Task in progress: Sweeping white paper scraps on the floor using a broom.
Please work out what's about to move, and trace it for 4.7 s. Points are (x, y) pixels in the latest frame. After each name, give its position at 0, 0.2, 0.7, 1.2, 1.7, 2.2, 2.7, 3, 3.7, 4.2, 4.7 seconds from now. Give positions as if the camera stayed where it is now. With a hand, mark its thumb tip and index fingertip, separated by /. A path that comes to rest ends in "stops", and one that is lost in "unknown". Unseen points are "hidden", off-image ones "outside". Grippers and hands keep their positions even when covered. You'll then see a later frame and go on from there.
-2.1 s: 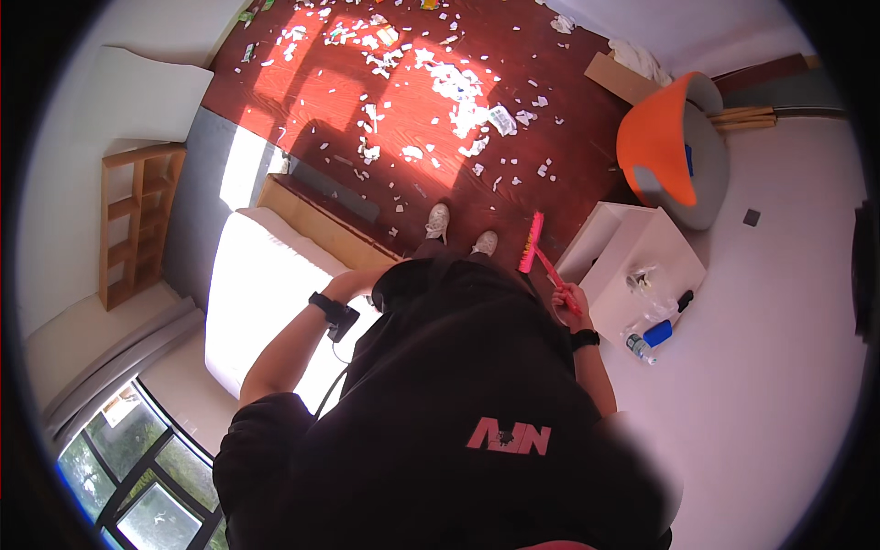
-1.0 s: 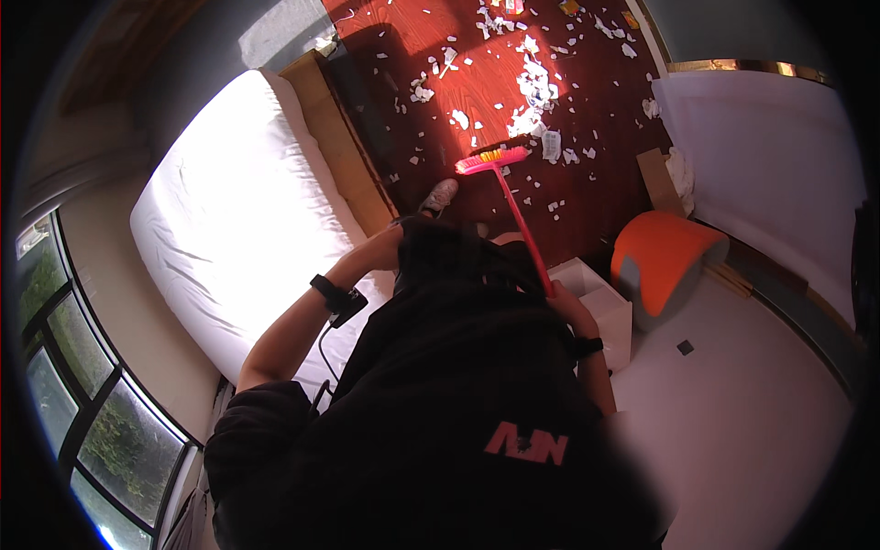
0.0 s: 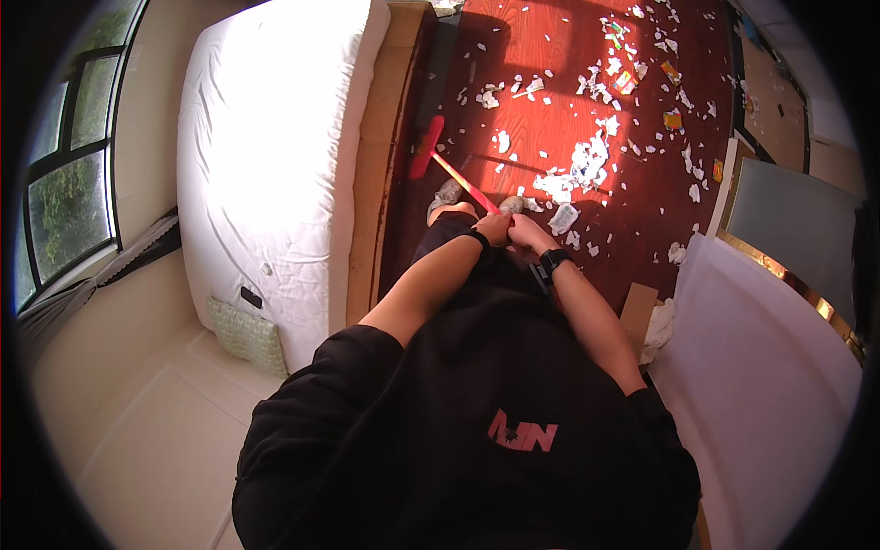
pink broom with red handle: (454, 173) (490, 167) (441, 157) (403, 149) (508, 187) (472, 315) (442, 356) (472, 328) (517, 358) (559, 319) (637, 283)
pile of white paper scraps: (583, 165) (583, 165) (583, 165) (583, 165) (583, 166) (577, 178) (577, 178) (577, 178) (577, 178) (577, 178) (620, 173)
left hand: (514, 243)/(512, 218) (536, 242)/(536, 223) (490, 202)/(486, 190) (444, 180)/(442, 178) (489, 232)/(488, 232) (433, 291)/(447, 301) (433, 344)/(432, 337) (445, 317)/(443, 314) (480, 352)/(478, 347) (539, 310)/(537, 306) (552, 328)/(556, 323)
right hand: (504, 226)/(504, 228) (538, 237)/(541, 237) (490, 218)/(497, 199) (409, 174)/(418, 178) (442, 224)/(453, 234) (431, 296)/(438, 297) (447, 323)/(445, 314) (466, 290)/(463, 285) (504, 317)/(498, 318) (548, 289)/(547, 283) (576, 285)/(577, 286)

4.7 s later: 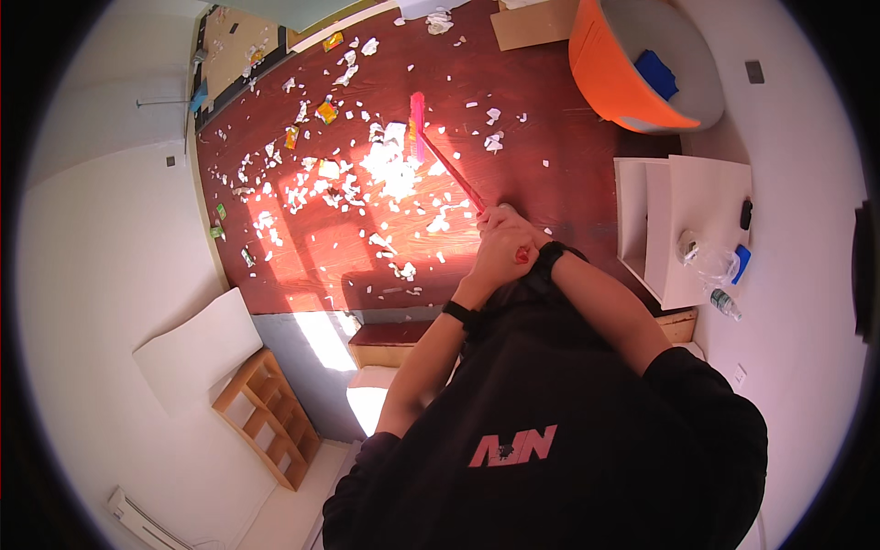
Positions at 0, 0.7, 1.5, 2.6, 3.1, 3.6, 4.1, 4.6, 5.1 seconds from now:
pink broom with red handle: (443, 161) (609, 266) (627, 263) (437, 142) (547, 95) (415, 123) (502, 34) (391, 71) outside
pile of white paper scraps: (392, 165) (436, 190) (436, 190) (382, 163) (380, 139) (378, 127) (383, 106) (378, 146) (389, 166)
left hand: (534, 248)/(524, 250) (597, 316)/(589, 321) (640, 333)/(633, 338) (547, 210)/(538, 213) (541, 135)/(536, 139) (532, 125)/(527, 132) (523, 76)/(517, 82) (474, 66)/(465, 69) (413, 0)/(405, 3)
right hand: (486, 224)/(485, 226) (572, 286)/(569, 293) (604, 293)/(608, 303) (486, 187)/(502, 191) (518, 131)/(514, 136) (482, 152)/(481, 151) (494, 93)/(494, 96) (441, 100)/(439, 104) (398, 15)/(400, 17)

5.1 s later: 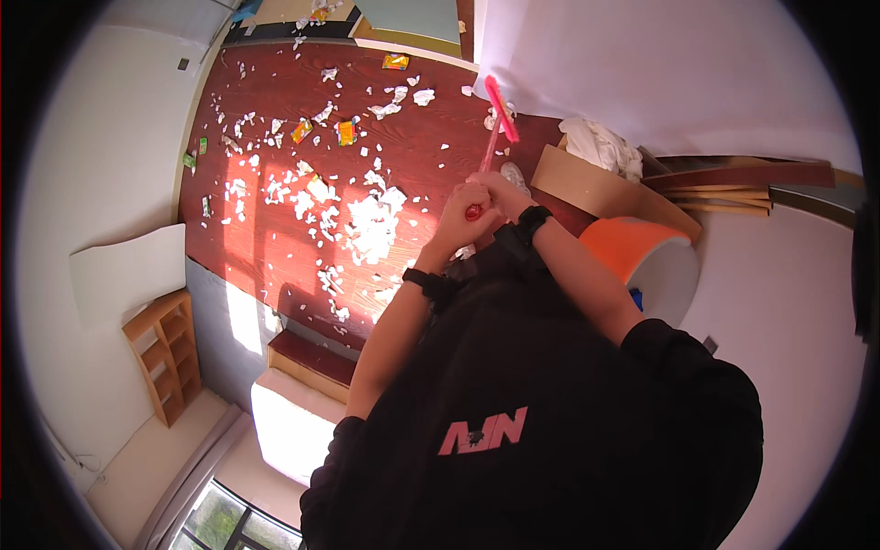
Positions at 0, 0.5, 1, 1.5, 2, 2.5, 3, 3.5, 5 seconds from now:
pink broom with red handle: (492, 137) (466, 101) (494, 75) (473, 124) (429, 166) (455, 183) (373, 145) (473, 162) (385, 35)
left hand: (491, 212)/(483, 210) (486, 158)/(477, 165) (547, 113)/(539, 118) (470, 168)/(464, 177) (475, 225)/(464, 231) (477, 239)/(465, 243) (470, 212)/(467, 212) (478, 217)/(470, 213) (447, 72)/(439, 77)
right hand: (469, 178)/(469, 184) (460, 148)/(462, 155) (513, 115)/(512, 122) (451, 167)/(453, 173) (448, 228)/(443, 226) (451, 221)/(450, 226) (427, 190)/(431, 198) (454, 197)/(456, 199) (411, 91)/(414, 97)

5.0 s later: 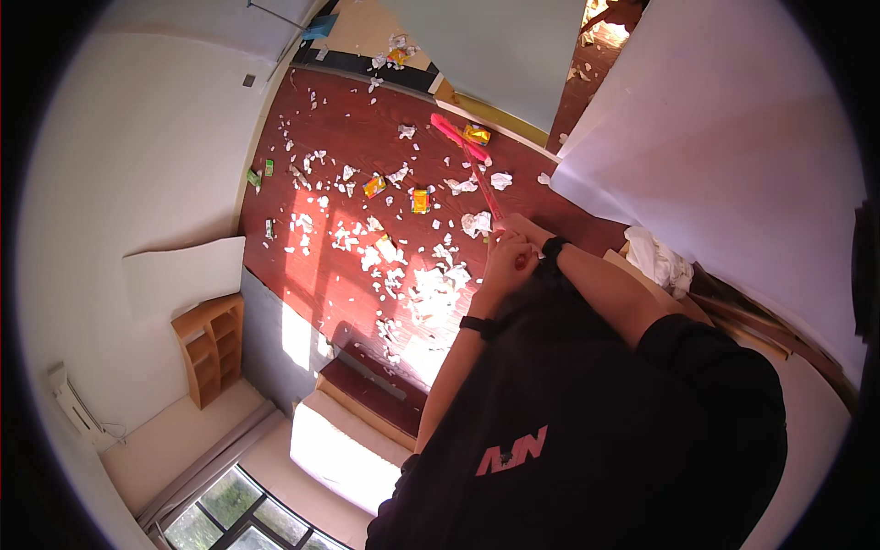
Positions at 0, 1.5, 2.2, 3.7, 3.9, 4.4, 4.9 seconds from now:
pink broom with red handle: (477, 170) (557, 319) (459, 308) (496, 298) (450, 276) (387, 240) (483, 214)
left hand: (535, 254)/(527, 258) (543, 378)/(534, 376) (522, 400)/(522, 398) (481, 323)/(480, 323) (466, 314)/(460, 319) (471, 296)/(463, 301) (472, 264)/(464, 267)
right hand: (495, 232)/(497, 237) (534, 339)/(535, 344) (499, 348)/(500, 349) (469, 324)/(468, 319) (449, 308)/(448, 308) (434, 269)/(439, 275) (469, 250)/(469, 247)

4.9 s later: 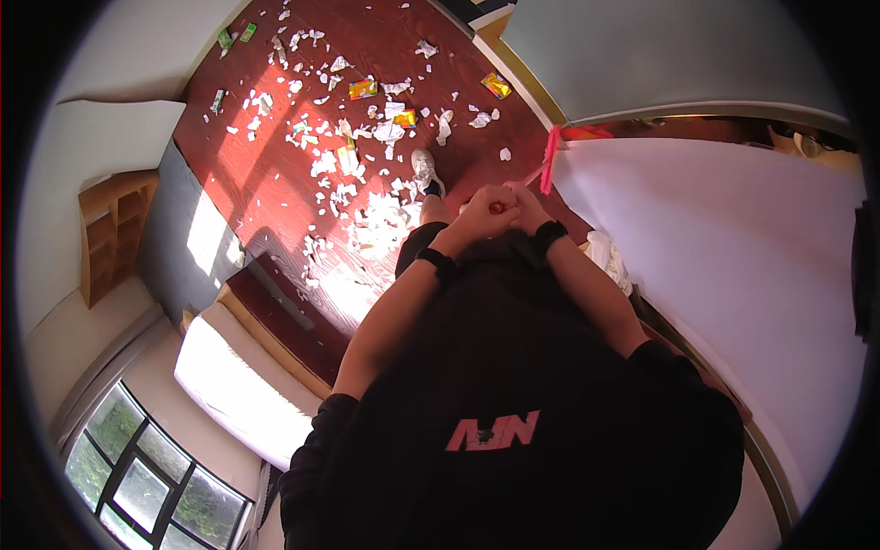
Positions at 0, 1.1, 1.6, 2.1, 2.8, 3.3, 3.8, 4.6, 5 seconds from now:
pink broom with red handle: (539, 170) (476, 72) (479, 48) (387, 16) (497, 44) (402, 45) (423, 100) (443, 336) (419, 261)
left hand: (515, 216)/(504, 215) (485, 137)/(472, 135) (463, 85)/(455, 89) (477, 63)/(467, 68) (492, 55)/(485, 61) (486, 73)/(476, 79) (453, 150)/(431, 126) (469, 289)/(462, 291) (465, 239)/(459, 237)
right hand: (499, 198)/(498, 194) (463, 117)/(458, 123) (443, 84)/(439, 92) (420, 67)/(428, 79) (459, 70)/(454, 76) (433, 85)/(433, 90) (452, 139)/(457, 145) (470, 329)/(469, 322) (476, 288)/(474, 281)

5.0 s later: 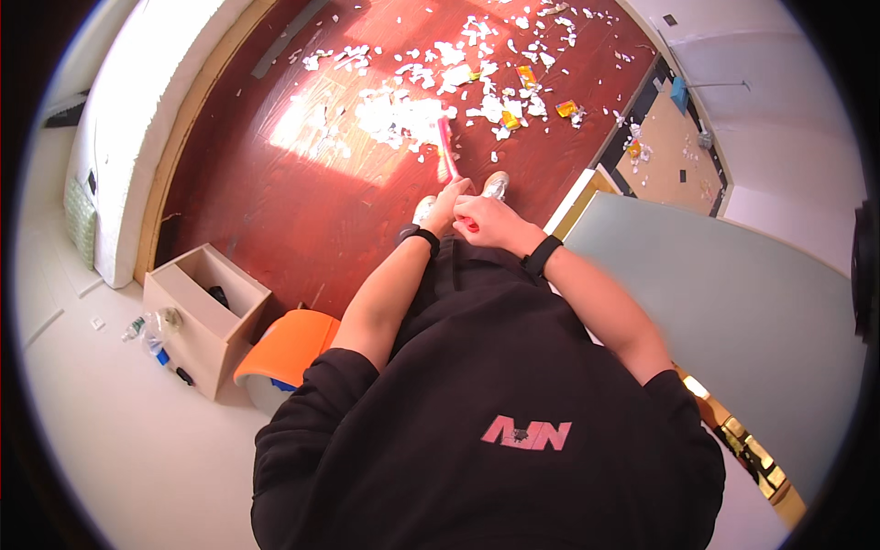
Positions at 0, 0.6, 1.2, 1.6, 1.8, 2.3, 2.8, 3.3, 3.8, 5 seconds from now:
pink broom with red handle: (448, 159) (445, 158) (498, 141) (558, 109) (471, 100) (317, 161) (431, 91) (376, 77) (291, 139) (330, 46)
pile of white paper scraps: (406, 118) (433, 97) (414, 104) (395, 111) (395, 111) (395, 111) (454, 72) (448, 47) (422, 21) (372, 2)
left hand: (472, 200)/(468, 194) (483, 182)/(479, 178) (521, 163)/(516, 160) (561, 144)/(559, 137) (510, 130)/(506, 125) (370, 150)/(355, 149) (458, 118)/(455, 112) (419, 97)/(418, 97) (353, 131)/(342, 137) (363, 80)/(361, 81)
right hand: (456, 224)/(463, 220) (492, 202)/(501, 200) (535, 175)/(537, 175) (541, 166)/(552, 167) (499, 156)/(514, 156) (346, 160)/(355, 158) (405, 141)/(416, 138) (398, 107)/(412, 103) (340, 133)/(351, 123) (300, 80)/(312, 80)

